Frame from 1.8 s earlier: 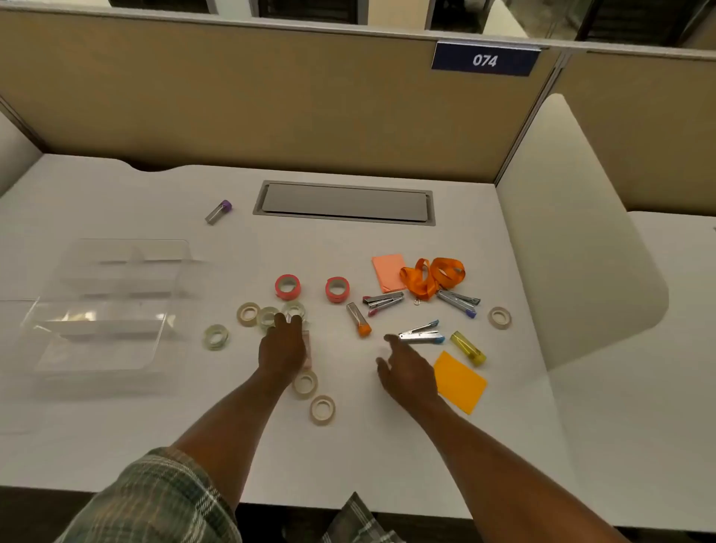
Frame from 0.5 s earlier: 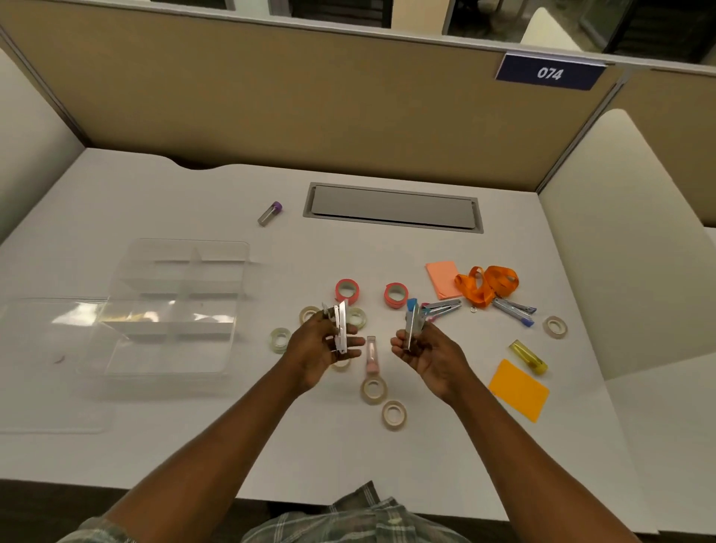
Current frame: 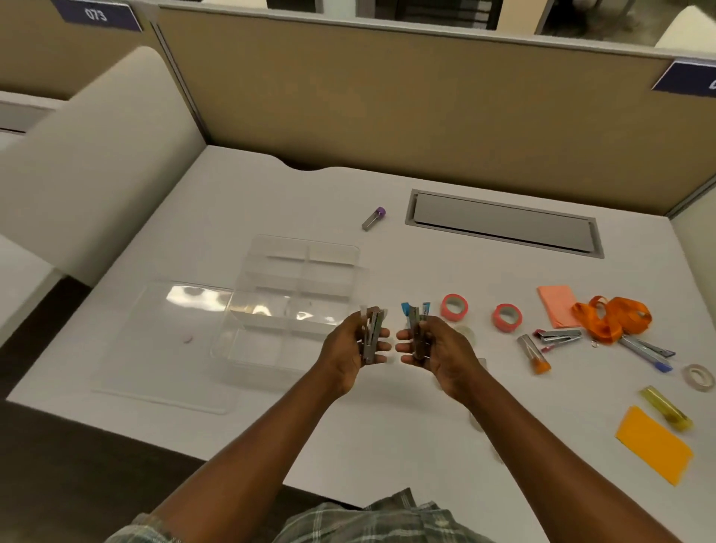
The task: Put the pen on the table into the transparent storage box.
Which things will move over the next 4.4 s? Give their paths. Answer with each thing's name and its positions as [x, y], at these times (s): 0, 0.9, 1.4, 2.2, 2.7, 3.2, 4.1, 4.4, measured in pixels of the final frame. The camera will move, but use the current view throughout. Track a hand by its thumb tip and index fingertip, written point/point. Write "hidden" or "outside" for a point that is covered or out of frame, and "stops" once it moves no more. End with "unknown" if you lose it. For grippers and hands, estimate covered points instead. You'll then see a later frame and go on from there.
white and silver stapler: [370, 334] [309, 330] [312, 342] [317, 359] stops
light blue and silver stapler: [416, 330] [321, 329] [314, 338] [319, 346] stops
pink and silver stapler: [558, 338] [558, 338] [558, 338] [558, 338] [558, 338] [558, 338] [536, 364] [526, 377]
dark blue and silver stapler: [648, 352] [648, 352] [648, 352] [648, 352] [648, 352] [648, 352] [648, 352] [633, 344]
left hand: [367, 315]/[383, 320] [309, 351]/[308, 339] [308, 343]/[306, 336] [322, 327]/[318, 322] [439, 346]/[429, 339] [513, 377]/[499, 368] [566, 352]/[566, 358] [553, 360]/[552, 368]
right hand: [423, 325]/[406, 327] [318, 341]/[328, 331] [322, 340]/[321, 340] [344, 330]/[347, 333] [469, 349]/[472, 348] [571, 351]/[558, 323] [602, 345]/[596, 344] [654, 357]/[652, 349]

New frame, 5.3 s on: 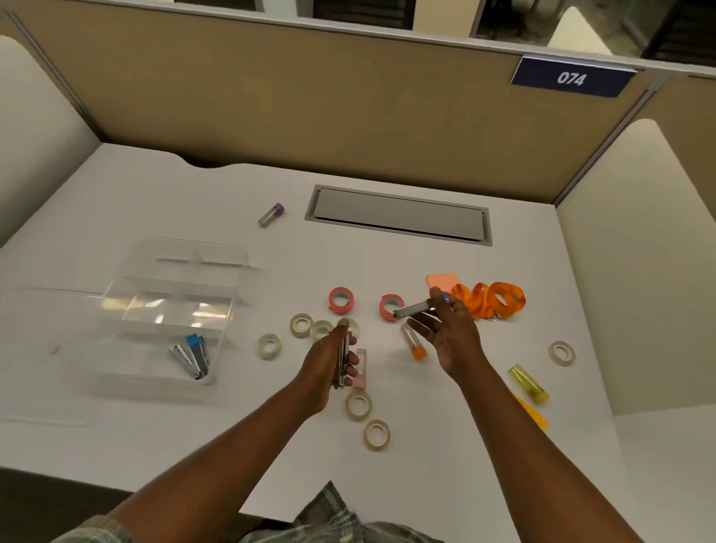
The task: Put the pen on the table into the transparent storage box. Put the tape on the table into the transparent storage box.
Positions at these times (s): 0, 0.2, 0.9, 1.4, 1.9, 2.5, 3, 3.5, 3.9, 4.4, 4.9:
pink and silver stapler: [341, 358] [291, 353] [164, 335] [170, 351] [169, 366] stops
dark blue and silver stapler: [421, 306] [361, 313] [179, 329] [180, 347] [181, 357] stops
clear greenish tape roll: [268, 346] [268, 346] [268, 346] [268, 346] [268, 346] [268, 346] [276, 353] [284, 362] [218, 331] [118, 353] [120, 355]
clear cream tape roll: [323, 369] [323, 369] [323, 369] [323, 369] [323, 369] [323, 369] [323, 369] [319, 364] [248, 324] [132, 342] [137, 348]
left hand: [341, 321]/[353, 344] [279, 315]/[301, 336] [170, 335]/[164, 336] [162, 339]/[160, 344] [163, 346]/[158, 346] [233, 337]/[224, 338] [269, 369]/[277, 336] [282, 370]/[283, 349] [221, 331]/[215, 312] [121, 356]/[98, 327] [127, 347]/[113, 318]
right hand: [426, 292]/[425, 296] [360, 289]/[347, 299] [169, 334]/[174, 325] [171, 346]/[169, 324] [184, 342]/[183, 325] [262, 332]/[263, 325] [316, 370]/[317, 347] [313, 371]/[314, 346] [237, 329]/[242, 309] [123, 352]/[120, 328] [131, 349]/[130, 327]

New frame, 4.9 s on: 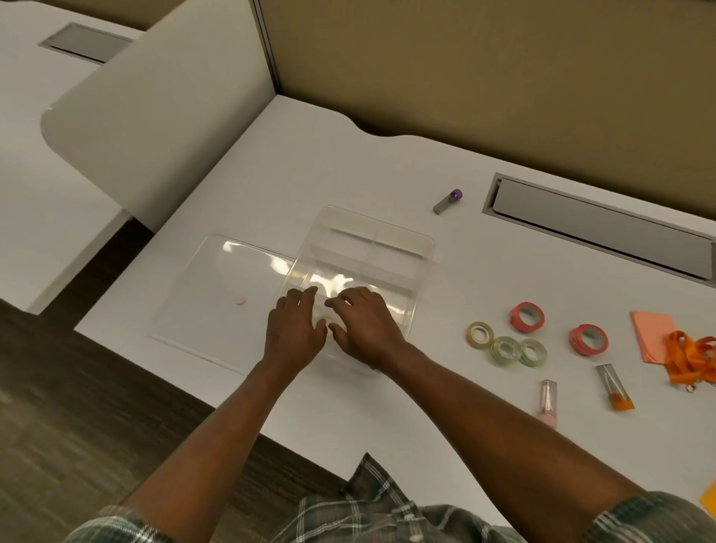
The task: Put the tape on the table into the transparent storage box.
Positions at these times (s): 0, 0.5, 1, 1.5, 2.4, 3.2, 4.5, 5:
clear yellowish tape roll: [480, 335] [480, 335] [480, 335] [472, 360] [361, 309] hidden [301, 326] [301, 326]
clear tape roll with green core: [506, 349] [506, 349] [506, 349] [509, 368] [394, 310] [320, 314] [337, 307] [337, 307]
clear greenish tape roll: hidden hidden hidden hidden [507, 373] [507, 373] [507, 373] [494, 396]
clear greenish tape roll: [531, 353] [531, 353] [531, 353] [531, 353] [531, 353] [531, 353] [531, 353] [523, 372]
left hand: [324, 321]/[313, 289] [424, 323]/[419, 294] [487, 372]/[488, 333] [467, 384]/[469, 369] [376, 324]/[364, 291] [308, 336]/[300, 302] [501, 412]/[501, 379] [488, 414]/[483, 400]
right hand: [333, 327]/[331, 303] [435, 344]/[436, 323] [514, 378]/[515, 339] [510, 385]/[514, 372] [385, 325]/[389, 294] [320, 328]/[316, 297] [545, 389]/[539, 364] [523, 388]/[531, 381]

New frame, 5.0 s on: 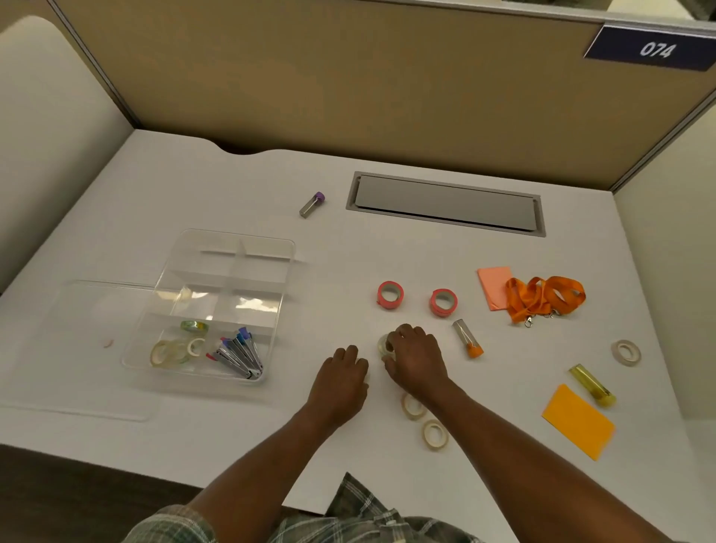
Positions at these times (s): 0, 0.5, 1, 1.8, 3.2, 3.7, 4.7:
clear greenish tape roll: [365, 373] [298, 344] [179, 338] hidden hidden hidden hidden
clear greenish tape roll: [388, 345] [316, 323] [195, 329] hidden hidden hidden hidden
clear beige tape roll: [625, 353] [625, 353] [625, 353] [625, 353] [625, 353] [626, 345] [500, 380]
left hand: [360, 391]/[355, 379] [301, 358]/[293, 334] [186, 353]/[172, 331] [194, 350]/[192, 323] [463, 373]/[464, 352] [468, 382]/[469, 362] [446, 447]/[455, 419]
right hand: [387, 359]/[394, 351] [301, 338]/[308, 308] [186, 339]/[184, 309] [224, 334]/[223, 314] [520, 359]/[529, 341] [614, 358]/[618, 341] [490, 385]/[497, 364]

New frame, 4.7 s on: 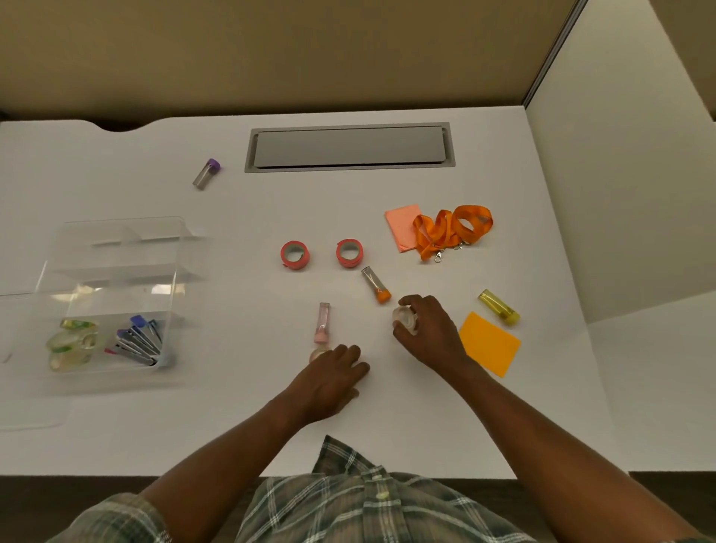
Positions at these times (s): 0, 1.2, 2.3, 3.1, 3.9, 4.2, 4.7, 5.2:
clear beige tape roll: [319, 356] [319, 356] [319, 356] [319, 356] [153, 340] [62, 343] hidden hidden
clear beige tape roll: [404, 320] [112, 314] [88, 337] stops
left hand: [357, 393]/[365, 366] [82, 316]/[95, 316] [139, 335]/[123, 316] [319, 390]/[321, 364] [176, 350]/[162, 340] [81, 352]/[61, 328] [87, 358]/[64, 334] [120, 340]/[107, 316]
right hand: [393, 327]/[402, 305] [103, 319]/[113, 307] [150, 329]/[153, 312] [349, 354]/[353, 322] [229, 368]/[227, 329] [211, 354]/[211, 319] [210, 354]/[210, 320] [237, 344]/[239, 315]

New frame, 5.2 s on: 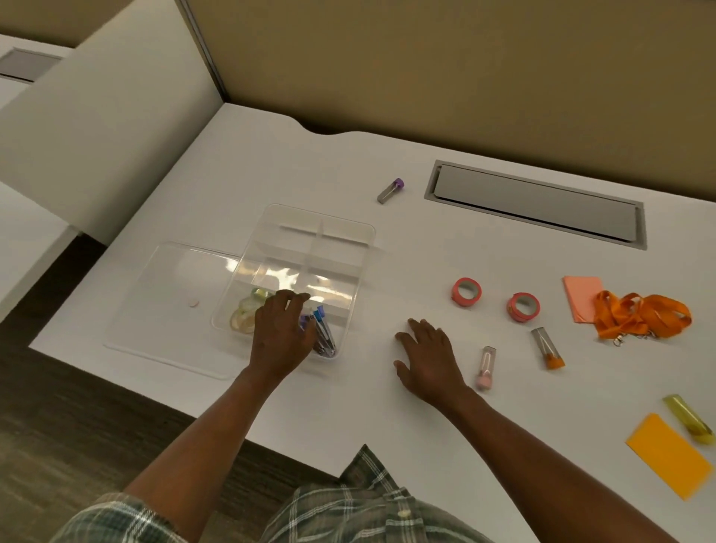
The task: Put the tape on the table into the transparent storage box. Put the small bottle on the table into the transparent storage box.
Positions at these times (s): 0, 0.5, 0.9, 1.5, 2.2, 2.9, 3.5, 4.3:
small bottle with pink cap: [486, 367] [486, 367] [514, 359] [485, 357] [367, 293] hidden hidden [346, 304]
small bottle with orange cap: [547, 348] [547, 348] [547, 348] [543, 347] [399, 287] [328, 282] [316, 281] [316, 281]
left hand: [315, 325]/[310, 300] [449, 362]/[452, 333] [497, 379]/[500, 348] [489, 366]/[485, 351] [365, 299]/[358, 285] [315, 280]/[314, 284] [354, 274]/[356, 277] [538, 356]/[530, 359]
right hand: [403, 363]/[406, 334] [499, 377]/[488, 346] [503, 356]/[506, 357] [549, 358]/[563, 353] [399, 287]/[405, 270] [331, 278]/[322, 270] [364, 276]/[359, 271] [550, 378]/[550, 362]

